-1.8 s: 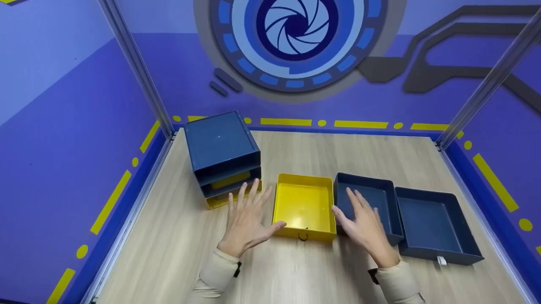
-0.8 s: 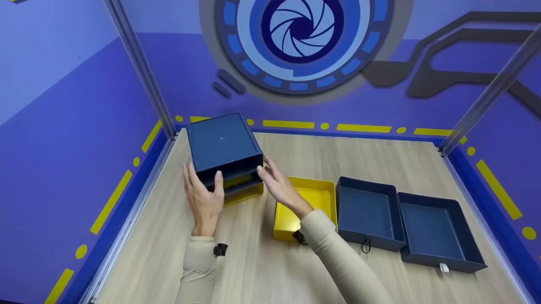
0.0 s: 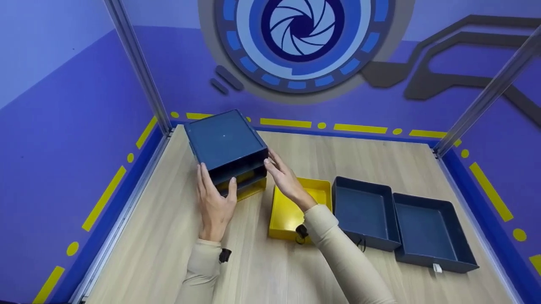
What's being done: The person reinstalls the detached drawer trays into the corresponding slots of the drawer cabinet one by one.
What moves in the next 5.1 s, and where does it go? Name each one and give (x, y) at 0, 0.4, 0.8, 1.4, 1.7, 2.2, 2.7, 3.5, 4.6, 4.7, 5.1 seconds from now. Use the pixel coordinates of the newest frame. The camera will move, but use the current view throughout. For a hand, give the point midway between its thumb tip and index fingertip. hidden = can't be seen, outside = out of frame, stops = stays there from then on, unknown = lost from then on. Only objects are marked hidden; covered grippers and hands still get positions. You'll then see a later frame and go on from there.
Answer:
blue drawer with white tab: (431, 231) (431, 231) (431, 231) (431, 231) (431, 231) (431, 231) (431, 231) (431, 231) (440, 228) (444, 225) (422, 210)
left hand: (223, 174) (235, 179) (242, 183) (225, 169) stops
right hand: (271, 157) (277, 154) (279, 156) (285, 175) (299, 185) (340, 190) (391, 206) (443, 258) (443, 258) (445, 257) (428, 248)

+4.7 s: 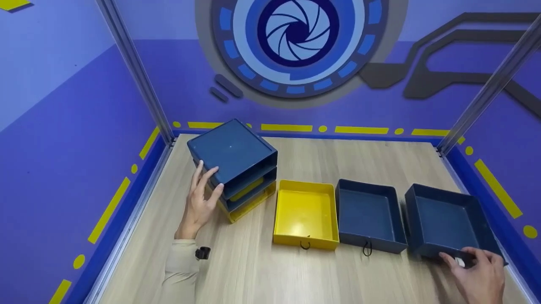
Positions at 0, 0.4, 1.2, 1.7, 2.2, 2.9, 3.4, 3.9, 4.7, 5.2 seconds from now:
blue drawer with white tab: (450, 224) (426, 209) (374, 203) (344, 202) (316, 204) (282, 202) (279, 200) (275, 199) (267, 195) (263, 191)
right hand: (455, 257) (436, 248) (390, 239) (362, 237) (337, 237) (307, 238) (303, 237) (298, 236) (297, 229) (291, 223)

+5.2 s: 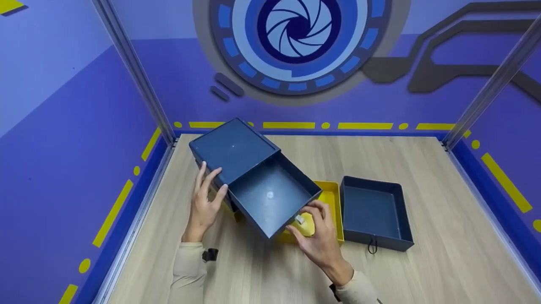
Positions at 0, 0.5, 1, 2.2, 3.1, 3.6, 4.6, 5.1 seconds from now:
blue drawer with white tab: (268, 192) (265, 186) (262, 182) (257, 179) (253, 175) (251, 174) (246, 169) (242, 166)
right hand: (296, 223) (289, 214) (286, 208) (282, 203) (277, 199) (275, 196) (269, 192) (265, 191)

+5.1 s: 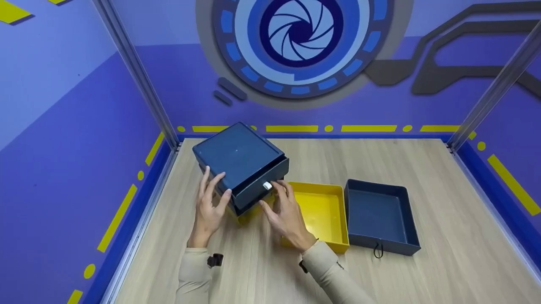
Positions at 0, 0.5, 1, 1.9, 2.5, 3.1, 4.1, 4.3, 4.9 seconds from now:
right hand: (269, 195) (265, 194) (267, 195) (307, 203) (338, 214) (362, 237) (374, 244) (375, 244) (378, 239)

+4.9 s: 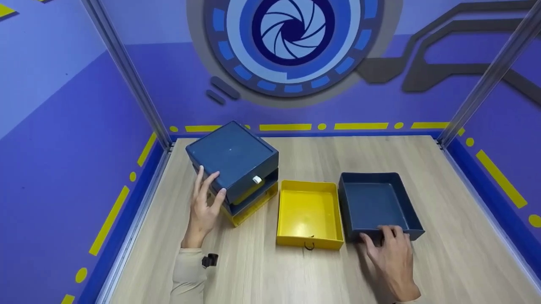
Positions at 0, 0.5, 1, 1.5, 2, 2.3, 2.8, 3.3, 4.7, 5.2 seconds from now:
blue drawer with black loop: (379, 207) (369, 199) (345, 202) (325, 205) (302, 206) (296, 206) (289, 206) (285, 208) (282, 212) (279, 213)
right hand: (372, 235) (365, 233) (345, 237) (328, 240) (309, 244) (302, 244) (296, 243) (292, 246) (294, 251) (290, 253)

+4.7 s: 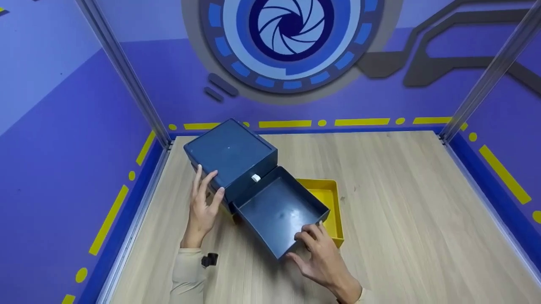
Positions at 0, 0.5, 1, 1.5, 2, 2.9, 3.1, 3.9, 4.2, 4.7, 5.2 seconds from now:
blue drawer with black loop: (281, 211) (278, 212) (277, 211) (275, 210) (272, 206) (266, 203) (265, 202) (261, 196) (259, 194) (256, 192) (253, 189)
right hand: (294, 250) (290, 251) (290, 247) (295, 250) (290, 244) (285, 237) (283, 234) (276, 225) (273, 223) (269, 219) (264, 214)

